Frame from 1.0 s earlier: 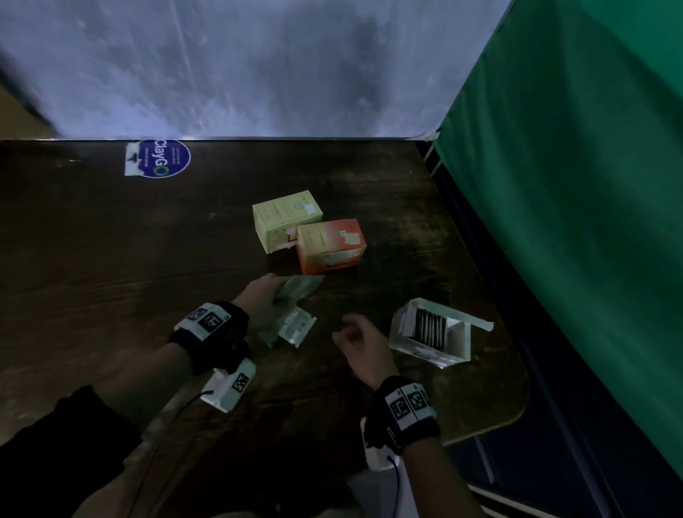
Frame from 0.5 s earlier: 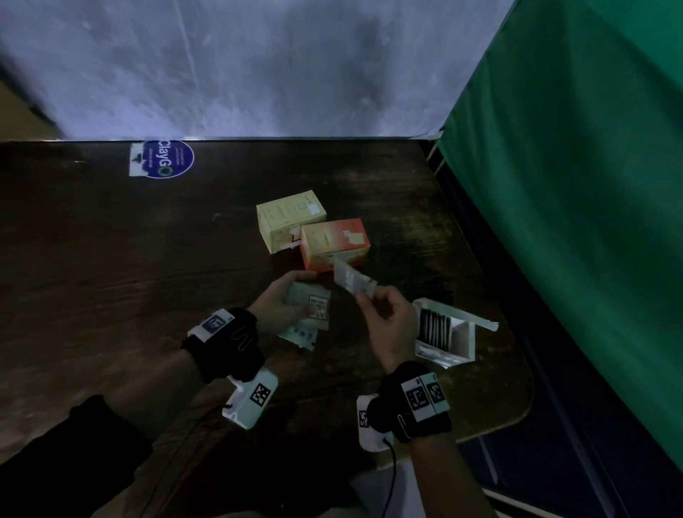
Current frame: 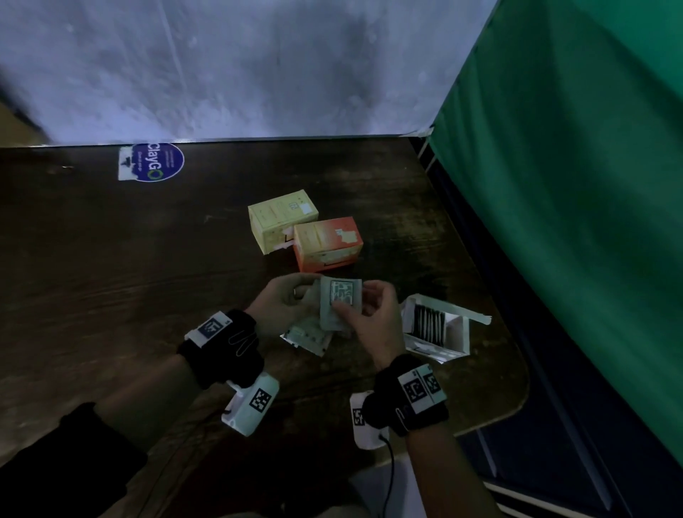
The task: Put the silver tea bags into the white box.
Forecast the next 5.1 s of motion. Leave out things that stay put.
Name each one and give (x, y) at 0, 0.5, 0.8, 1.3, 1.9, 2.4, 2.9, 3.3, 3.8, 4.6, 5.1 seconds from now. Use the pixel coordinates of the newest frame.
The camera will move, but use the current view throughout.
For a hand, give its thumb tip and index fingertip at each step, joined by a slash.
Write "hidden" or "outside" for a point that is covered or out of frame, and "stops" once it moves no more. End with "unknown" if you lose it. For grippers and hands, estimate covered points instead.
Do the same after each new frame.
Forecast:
bunch of silver tea bags: (318, 300) (338, 301) (332, 291) (319, 307) (269, 307) (270, 313) (294, 312) (322, 310) (459, 366) (458, 325) hidden
silver tea bag: (341, 302) (367, 301) (364, 299) hidden hidden hidden hidden hidden hidden hidden hidden
silver tea bag: (303, 337) (303, 337) (303, 337) (303, 337) (303, 337) (296, 325) hidden hidden hidden hidden hidden
white tea box: (435, 328) (435, 328) (435, 328) (435, 328) (435, 328) (435, 328) (435, 328) (435, 328) (435, 328) (435, 325) (419, 336)
left hand: (320, 304)/(325, 278) (310, 305)/(321, 290) (317, 258)/(338, 283) (322, 283)/(325, 274) (275, 293)/(280, 282) (265, 270)/(281, 285) (290, 275)/(304, 277) (324, 273)/(334, 294) (421, 369)/(434, 344) (423, 344)/(421, 341) (417, 359)/(430, 274)
right hand: (335, 299)/(360, 285) (359, 295)/(368, 288) (356, 294)/(357, 288) (330, 294)/(331, 308) (303, 301)/(304, 301) (299, 344)/(304, 319) (305, 317)/(295, 324) (324, 338)/(329, 299) (459, 380)/(460, 381) (459, 334)/(482, 325) (468, 333)/(472, 314)

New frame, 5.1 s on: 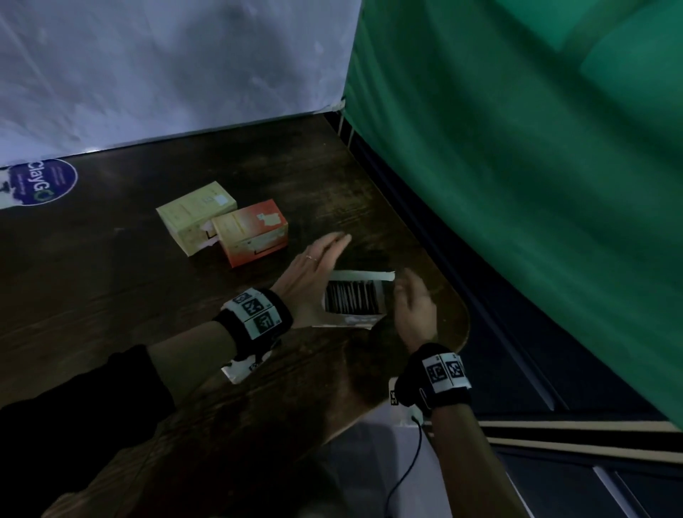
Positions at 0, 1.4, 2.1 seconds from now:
left hand: (352, 320)/(349, 236) (328, 327)/(352, 297) (323, 328)/(343, 283)
right hand: (399, 285)/(402, 267) (350, 330)/(367, 291) (340, 338)/(377, 291)

